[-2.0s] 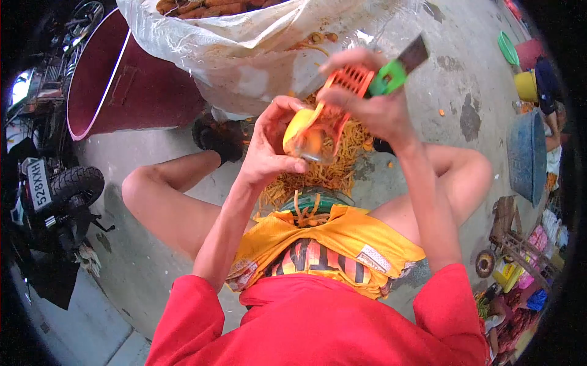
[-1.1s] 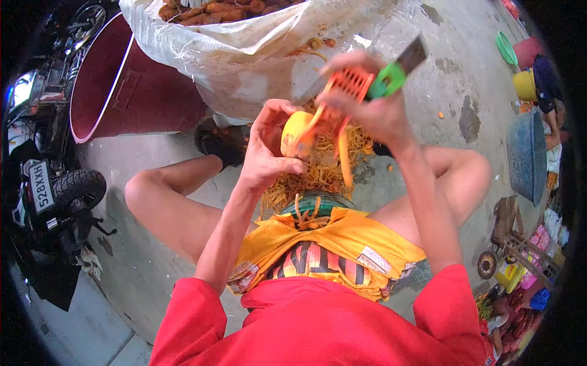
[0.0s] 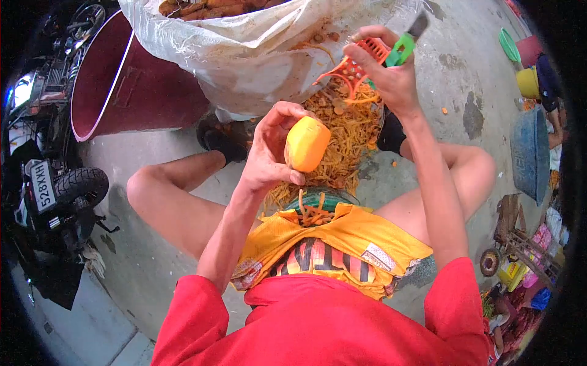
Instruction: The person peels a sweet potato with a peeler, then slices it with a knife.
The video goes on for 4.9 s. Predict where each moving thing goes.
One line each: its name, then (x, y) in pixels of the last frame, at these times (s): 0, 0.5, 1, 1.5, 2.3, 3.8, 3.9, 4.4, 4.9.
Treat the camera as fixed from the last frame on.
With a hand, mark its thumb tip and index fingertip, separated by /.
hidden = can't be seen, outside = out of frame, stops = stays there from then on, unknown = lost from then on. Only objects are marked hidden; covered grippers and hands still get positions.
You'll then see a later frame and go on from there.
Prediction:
orange plastic peeler: (354, 68) (337, 97) (334, 132) (323, 146) (328, 151) (350, 133) (355, 129) (368, 115) (380, 119)
green-handled knife: (407, 42) (387, 54) (321, 96) (298, 121) (304, 119) (334, 95) (339, 91) (355, 75) (367, 73)
short thick carrot: (307, 145) (311, 136) (273, 117) (282, 115) (288, 117) (79, 78) (84, 73) hidden hidden
left hand: (304, 189)/(304, 113) (317, 167)/(288, 99) (248, 98)/(289, 101) (258, 102)/(284, 111) (265, 103)/(287, 112) (89, 92)/(94, 68) (93, 77)/(105, 52) outside (206, 23)/(207, 11)
right hand: (342, 55)/(349, 43) (324, 79)/(330, 65) (321, 110)/(324, 99) (320, 122)/(318, 114) (326, 123)/(323, 115) (339, 110)/(349, 104) (343, 106)/(353, 100) (360, 90)/(370, 85) (371, 89)/(379, 79)

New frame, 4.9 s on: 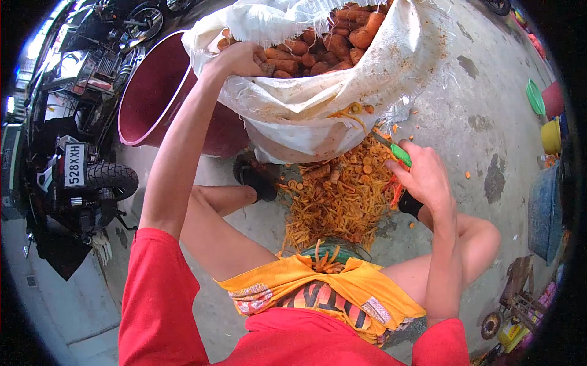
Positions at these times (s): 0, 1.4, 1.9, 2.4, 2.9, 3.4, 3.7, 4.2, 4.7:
orange plastic peeler: (397, 189) (403, 187) (376, 188) (352, 199) (372, 192) (353, 204) (351, 205) (380, 194) (393, 183)
green-handled knife: (393, 147) (398, 148) (380, 156) (353, 169) (368, 159) (349, 173) (347, 175) (375, 159) (393, 146)
tapered carrot with broken end: hidden (266, 61) (305, 108) (337, 164) (328, 173) (333, 167) (335, 166) (318, 169) hidden
left hand: (262, 75)/(264, 61) (259, 61)/(255, 51) (310, 127)/(294, 100) (339, 175)/(329, 163) (328, 182)/(320, 167) (333, 176)/(327, 162) (331, 176)/(326, 163) (311, 178)/(311, 160) (318, 172)/(315, 155)
right hand: (393, 163)/(402, 154) (401, 165)/(408, 152) (371, 171)/(382, 161) (352, 181)/(353, 169) (368, 175)/(377, 170) (354, 188)/(354, 178) (351, 188)/(349, 176) (374, 175)/(386, 173) (389, 165)/(400, 160)

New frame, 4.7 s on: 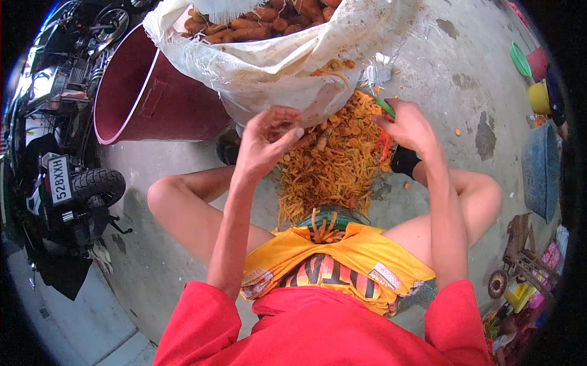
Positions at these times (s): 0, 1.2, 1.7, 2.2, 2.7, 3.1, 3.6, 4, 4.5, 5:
orange plastic peeler: (384, 139) (413, 131) (412, 129) (384, 131) (361, 145) (385, 119) (351, 144) (369, 99) (338, 144) (364, 109)
green-handled knife: (379, 101) (414, 92) (411, 92) (393, 96) (364, 109) (406, 91) (389, 135) (411, 87) (371, 137) (401, 100)
slender carrot with dark blemish: hidden hidden outside (327, 70) (330, 107) (315, 127) (324, 144) (325, 150) (318, 152) (319, 151)
left hand: (302, 133)/(296, 116) (308, 37)/(285, 37) outside (339, 99)/(321, 69) (349, 114)/(330, 99) (312, 109)/(320, 93) (315, 114)/(339, 118) (319, 123)/(334, 122) (314, 115)/(333, 118) (317, 119)/(334, 120)
right hand: (377, 120)/(389, 115) (411, 106)/(419, 95) (409, 107)/(416, 91) (378, 111)/(390, 100) (354, 116)/(363, 109) (380, 95)/(387, 94) (339, 148)/(344, 122) (365, 89)/(372, 82) (337, 124)/(344, 110) (357, 97)/(365, 90)

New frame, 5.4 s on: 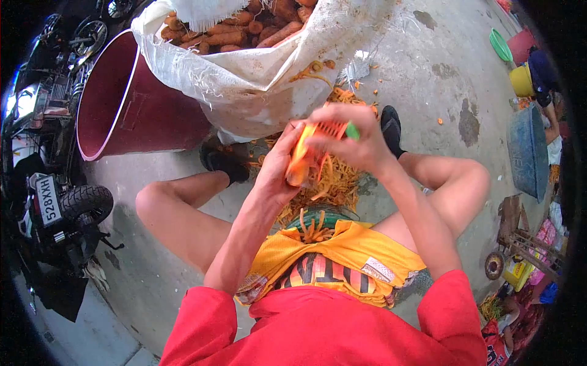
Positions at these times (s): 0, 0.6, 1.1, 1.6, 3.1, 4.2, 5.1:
orange plastic peeler: (321, 143) (326, 140) (345, 95) (318, 150) (342, 96) (340, 98) (347, 158)
green-handled knife: (352, 131) (362, 126) (383, 85) (356, 133) (381, 82) (374, 75) (330, 132)
slender carrot with dark blemish: (299, 155) (300, 151) (300, 155) (300, 159) (301, 160) (301, 161) (308, 143)
left hand: (294, 119)/(309, 119) (293, 120)/(308, 115) (291, 127)/(310, 125) (296, 118)/(313, 120) (297, 128)/(307, 131) (298, 128)/(310, 127) (317, 141)/(315, 136)
right hand: (312, 133)/(317, 122) (316, 133)/(323, 121) (336, 95)/(344, 86) (312, 141)/(317, 123) (331, 98)/(339, 82) (333, 92)/(336, 89) (344, 142)/(342, 133)

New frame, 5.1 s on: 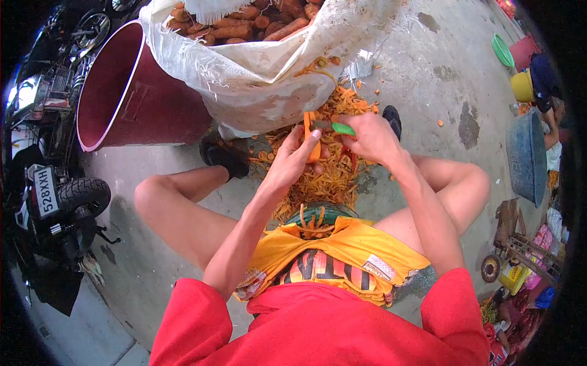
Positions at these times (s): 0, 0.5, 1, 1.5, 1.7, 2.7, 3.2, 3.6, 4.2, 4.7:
orange plastic peeler: (350, 154) (343, 162) (340, 165) (337, 168) (344, 159) (335, 148) (327, 154) (359, 132) (361, 134) (383, 131)
green-handled knife: (334, 127) (323, 143) (336, 118) (317, 144) (320, 134) (327, 120) (320, 128) (357, 106) (349, 97) (372, 91)
slender carrot with dark blemish: (312, 137) (305, 134) (310, 137) (302, 132) (303, 133) (297, 120) (301, 126) (300, 139) hidden hidden
left hand: (321, 135)/(319, 131) (318, 150)/(309, 138) (316, 158)/(312, 152) (312, 151)/(306, 139) (312, 152)/(308, 144) (299, 117)/(301, 111) (306, 127)/(302, 123) (308, 145)/(305, 143) (183, 14)/(195, 10) (243, 27)/(234, 20)
right hand: (348, 138)/(345, 129) (345, 149)/(340, 141) (355, 122)/(352, 119) (339, 154)/(334, 144) (341, 135)/(340, 132) (327, 133)/(329, 123) (324, 135)/(321, 123) (346, 117)/(361, 116) (355, 115)/(366, 107) (375, 105)/(386, 98)

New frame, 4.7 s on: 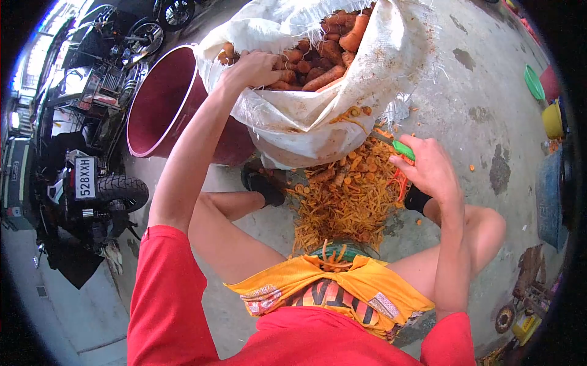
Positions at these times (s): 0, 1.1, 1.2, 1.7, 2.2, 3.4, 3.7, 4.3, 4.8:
orange plastic peeler: (401, 181) (394, 176) (391, 177) (358, 196) (377, 187) (375, 161) (360, 168) (355, 175) (360, 161)
green-handled knife: (394, 144) (391, 144) (388, 146) (348, 165) (375, 153) (406, 131) (392, 140) (390, 144) (394, 134)
long tapered carrot: hidden (311, 126) (325, 154) (336, 160) (319, 169) (334, 178) (340, 186) stops
left hand: (287, 73)/(279, 63) (282, 101)/(317, 99) (313, 131)/(344, 134) (337, 164)/(336, 166) (321, 176)/(319, 169) (333, 181)/(329, 146) (342, 220)/(345, 155) (336, 216)/(344, 158) (331, 215)/(344, 157)
right hand: (395, 158)/(406, 151) (391, 160)/(400, 152) (387, 162)/(397, 153) (360, 177)/(361, 165) (371, 165)/(383, 167) (373, 143)/(375, 139) (356, 155)/(363, 143) (345, 164)/(356, 149) (353, 149)/(365, 143)

